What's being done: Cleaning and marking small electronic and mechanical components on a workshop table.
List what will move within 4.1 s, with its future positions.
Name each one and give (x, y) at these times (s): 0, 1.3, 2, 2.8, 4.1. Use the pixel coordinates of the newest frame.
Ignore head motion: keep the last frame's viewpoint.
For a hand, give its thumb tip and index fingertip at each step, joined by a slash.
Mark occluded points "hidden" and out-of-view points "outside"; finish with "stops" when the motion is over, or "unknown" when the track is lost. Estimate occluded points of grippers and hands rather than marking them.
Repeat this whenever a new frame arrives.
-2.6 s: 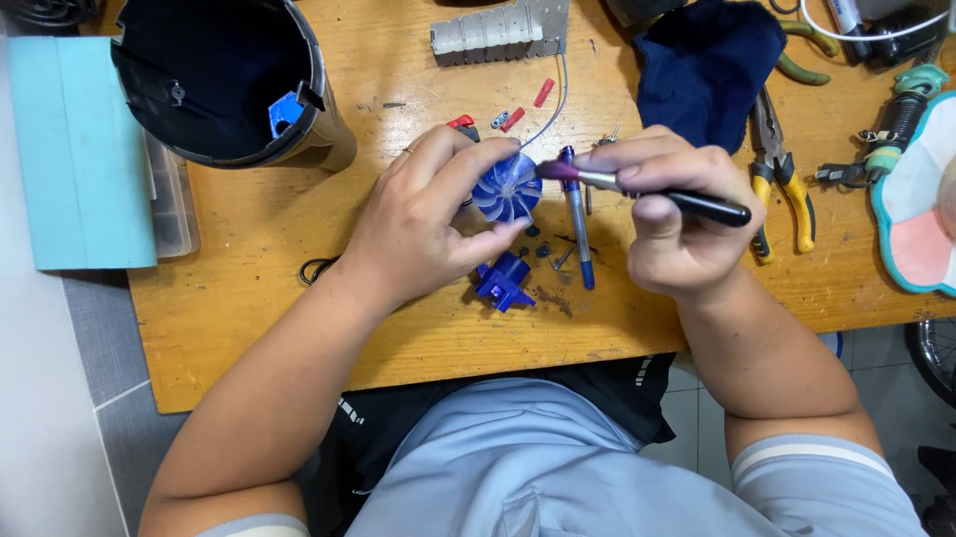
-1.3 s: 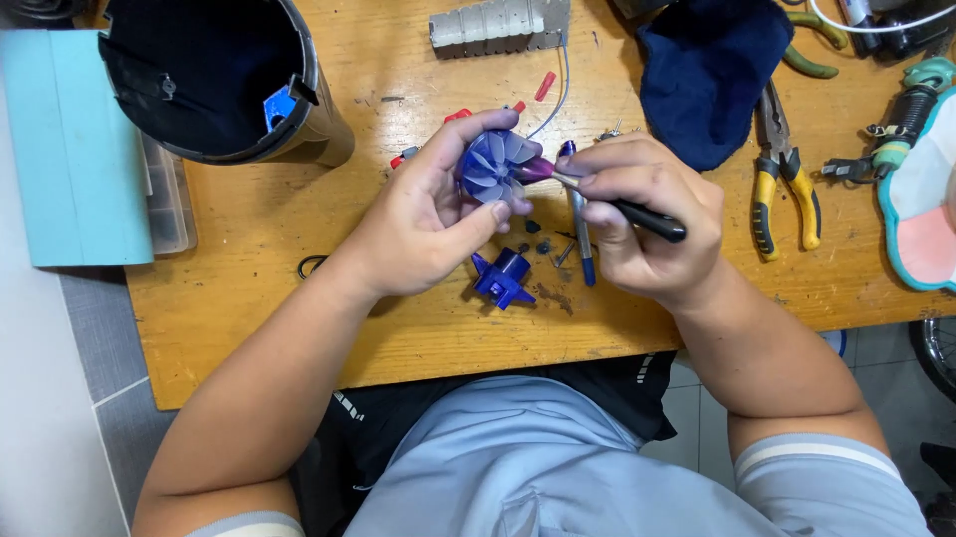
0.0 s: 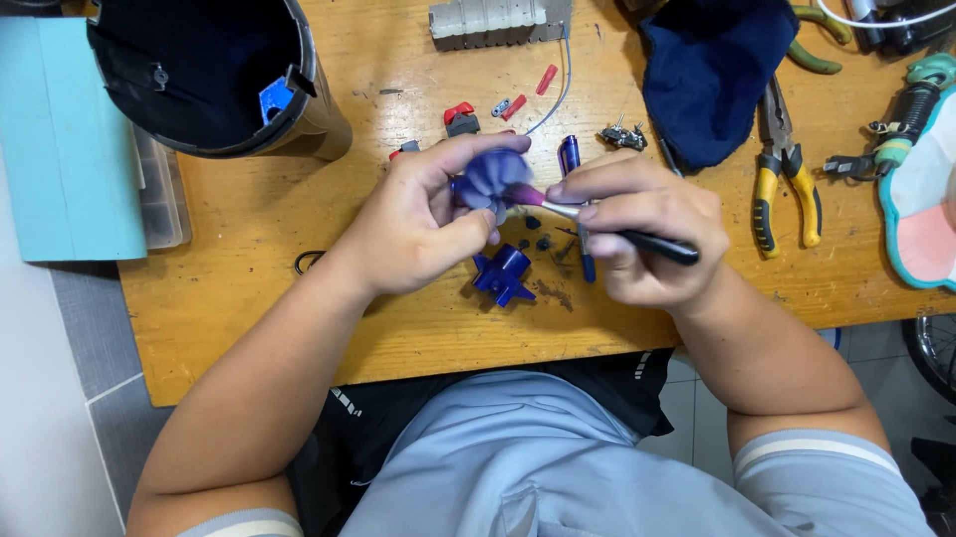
black-handled brush with pink bristles: (600, 222) (603, 217) (592, 194) (586, 208) (582, 216)
round blue fan impeller with motor: (493, 182) (498, 167) (489, 157) (497, 159) (493, 178)
left hand: (494, 213)/(530, 145) (509, 179)/(515, 165) (501, 180)/(500, 159) (500, 162)/(510, 159) (507, 177)/(498, 186)
right hand: (585, 238)/(571, 213) (582, 225)/(571, 204) (575, 216)/(564, 197) (573, 221)/(563, 202) (567, 227)/(554, 210)

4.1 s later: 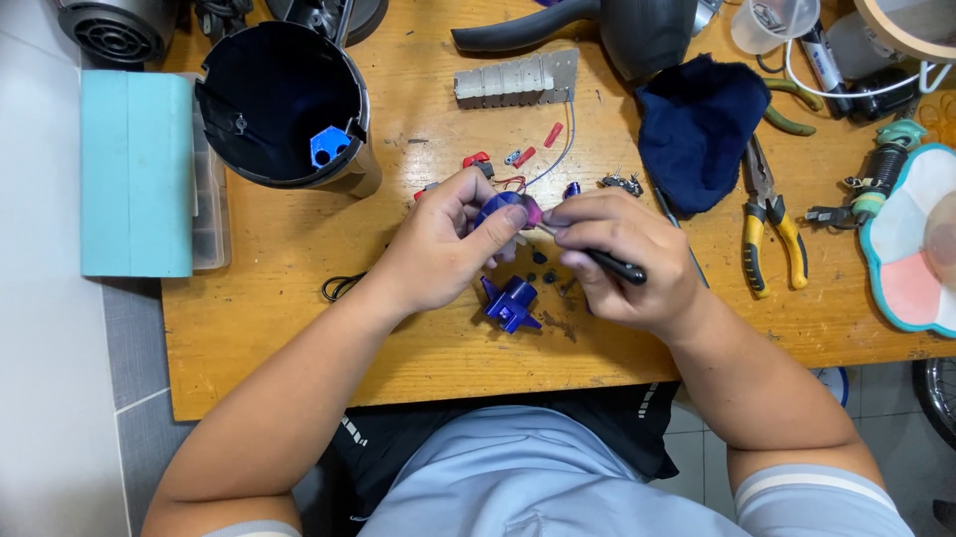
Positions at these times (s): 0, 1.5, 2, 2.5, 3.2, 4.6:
black-handled brush with pink bristles: (583, 246) (602, 237) (584, 233) (580, 248) (582, 235) (596, 234)
round blue fan impeller with motor: (505, 213) (511, 204) (511, 205) (512, 207) (511, 201) (511, 189)
left hand: (517, 212)/(508, 221) (499, 198)/(535, 167) (507, 203)/(538, 164) (503, 208)/(528, 169) (519, 221)/(525, 170) (521, 213)/(511, 167)
right hand: (569, 254)/(559, 241) (593, 249)/(590, 231) (569, 245)/(571, 240) (568, 254)/(567, 251) (574, 244)/(585, 244) (585, 241)/(597, 243)

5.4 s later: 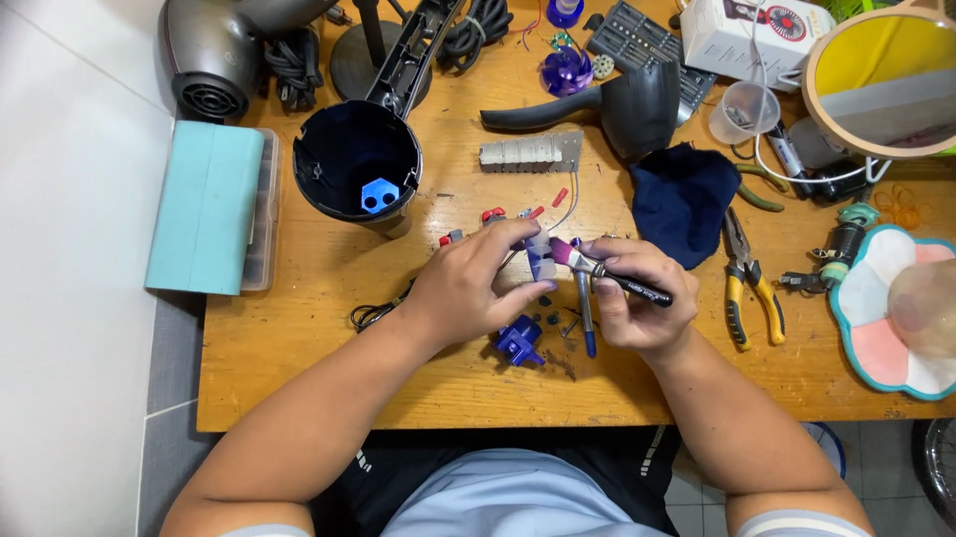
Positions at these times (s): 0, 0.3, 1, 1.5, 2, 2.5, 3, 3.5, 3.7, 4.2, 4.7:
black-handled brush with pink bristles: (609, 274) (614, 269) (609, 274) (607, 281) (602, 288) (626, 272) (617, 274) (610, 282) (608, 278) (573, 296) (619, 260)
round blue fan impeller with motor: (535, 257) (535, 251) (519, 241) (528, 252) (535, 258) (531, 257) (533, 263) (525, 253) (529, 258) (529, 271) (526, 265)
left hand: (549, 287)/(537, 228) (545, 288)/(526, 233) (539, 276)/(530, 209) (540, 285)/(540, 223) (537, 283)/(542, 221) (537, 287)/(540, 223) (540, 293)/(542, 231) (527, 277)/(541, 217) (533, 284)/(540, 215) (525, 290)/(535, 233) (541, 291)/(529, 221)
right hand: (597, 278)/(609, 268) (609, 281)/(617, 268) (609, 278)/(613, 269) (603, 280)/(600, 273) (604, 291)/(603, 279) (625, 282)/(626, 260) (612, 275)/(611, 261) (604, 284)/(602, 272) (598, 286)/(597, 273) (554, 309)/(559, 286) (600, 256)/(604, 248)

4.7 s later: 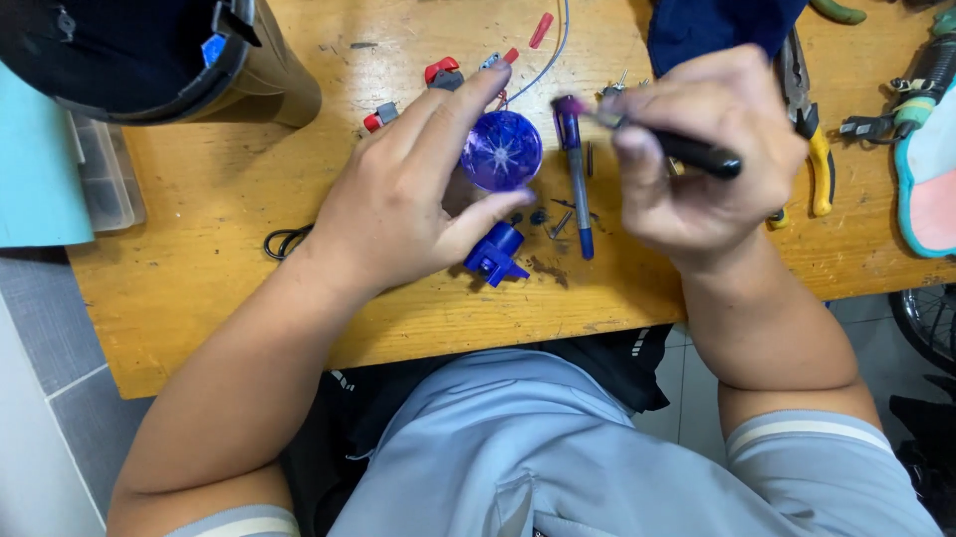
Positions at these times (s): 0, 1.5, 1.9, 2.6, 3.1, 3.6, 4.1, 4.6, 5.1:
black-handled brush with pink bristles: (650, 136) (713, 23) (713, 18) (581, 113) (599, 95) (575, 117) (576, 116) (592, 106) (556, 170)
round blue fan impeller with motor: (500, 151) (508, 169) stops
grey mica heating element with wire: hidden hidden outside (468, 106) (447, 98) (454, 102) (456, 120) (451, 104) (454, 105)
left hand: (525, 188)/(498, 77) (481, 82)/outside (488, 6)/outside (484, 152)/(479, 100) (469, 152)/(449, 41) (477, 148)/(453, 32) (475, 154)/(458, 40) (491, 143)/(488, 60) (440, 102)/(481, 86)
right hand: (620, 132)/(624, 115) (719, 41)/outside (719, 33)/outside (583, 133)/(576, 102) (592, 127)/(592, 88) (584, 125)/(576, 98) (587, 133)/(576, 99) (588, 141)/(580, 104) (553, 191)/(541, 149)

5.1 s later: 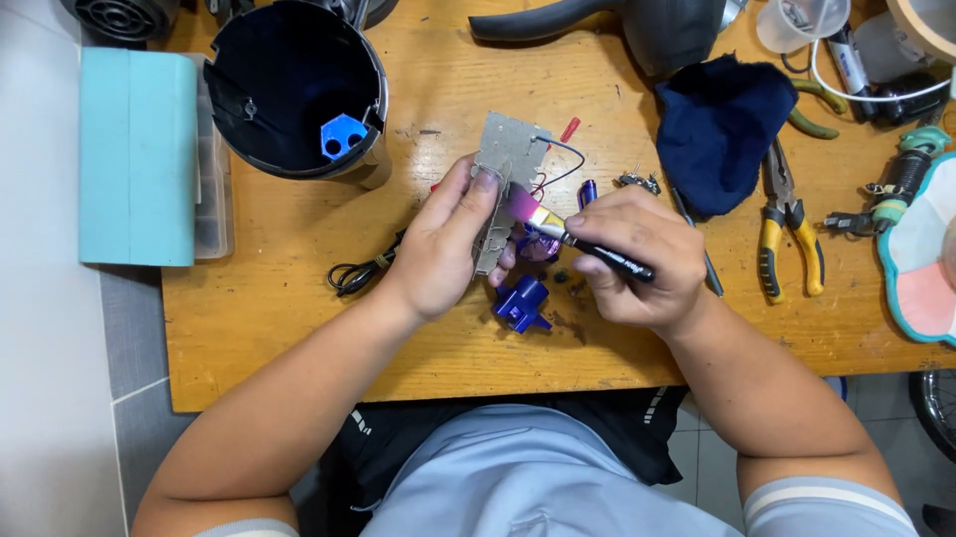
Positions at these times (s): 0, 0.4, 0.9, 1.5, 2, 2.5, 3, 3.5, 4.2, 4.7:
black-handled brush with pink bristles: (577, 239) (576, 228) (600, 222) (575, 219) (552, 237) (569, 246) (567, 242) (542, 260) (573, 252) (576, 249)
grey mica heating element with wire: (502, 186) (500, 190) (490, 180) (493, 181) (493, 180) (500, 183) (494, 174) (484, 162) (500, 176) (507, 183)
left hand: (487, 183)/(518, 173) (482, 179)/(514, 183) (471, 177)/(502, 174) (462, 170)/(501, 175) (473, 168)/(504, 159) (471, 171)/(506, 180) (461, 167)/(483, 149) (450, 157)/(501, 165) (467, 166)/(518, 169) (484, 177)/(519, 197)
right hand: (574, 254)/(565, 223) (581, 248)/(570, 216) (593, 247)/(582, 217) (573, 241)/(562, 212) (552, 253)/(540, 227) (559, 260)/(545, 238) (563, 258)/(553, 238) (540, 270)/(531, 253) (564, 263)/(554, 243) (572, 254)/(563, 238)

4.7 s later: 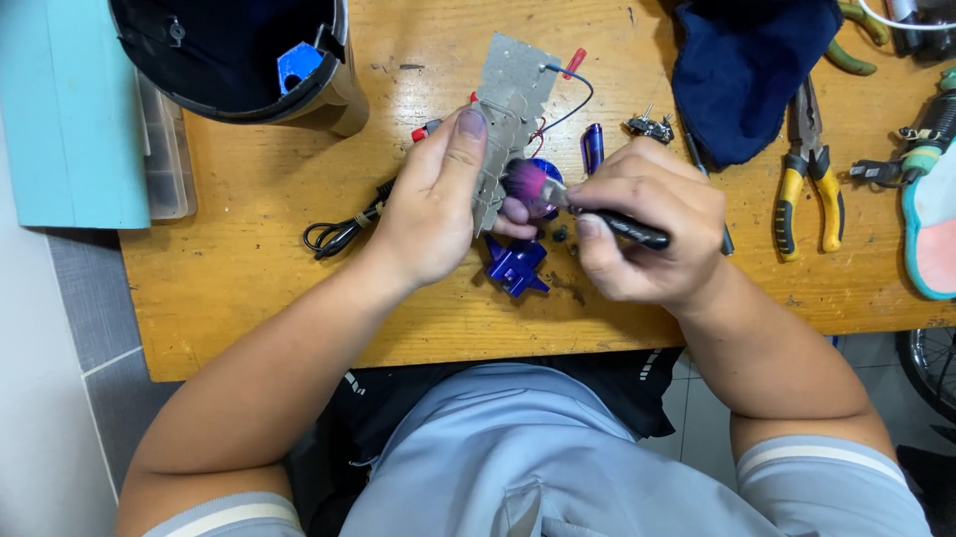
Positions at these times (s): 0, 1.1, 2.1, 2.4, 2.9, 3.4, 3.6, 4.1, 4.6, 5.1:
black-handled brush with pink bristles: (584, 206) (578, 166) (650, 142) (657, 135) (654, 156) (604, 189) (606, 191) (611, 190) (590, 187) (589, 201)
grey mica heating element with wire: (505, 128) (497, 118) (516, 139) (525, 142) (521, 120) (513, 123) (506, 118) (505, 121) stops
left hand: (478, 120)/(519, 145) (474, 117)/(508, 130) (494, 143)/(528, 119) (487, 146)/(517, 116) (498, 152)/(511, 91) (509, 152)/(516, 82) (511, 152)/(521, 108) (523, 161)/(515, 126) (511, 149)/(509, 125) (521, 154)/(522, 145)
right hand: (581, 213)/(570, 193) (580, 176)/(568, 157) (641, 163)/(634, 130) (649, 162)/(633, 129) (653, 176)/(635, 137) (605, 200)/(590, 177) (606, 217)/(594, 182) (599, 219)/(587, 182) (588, 210)/(574, 181) (582, 211)/(564, 185)

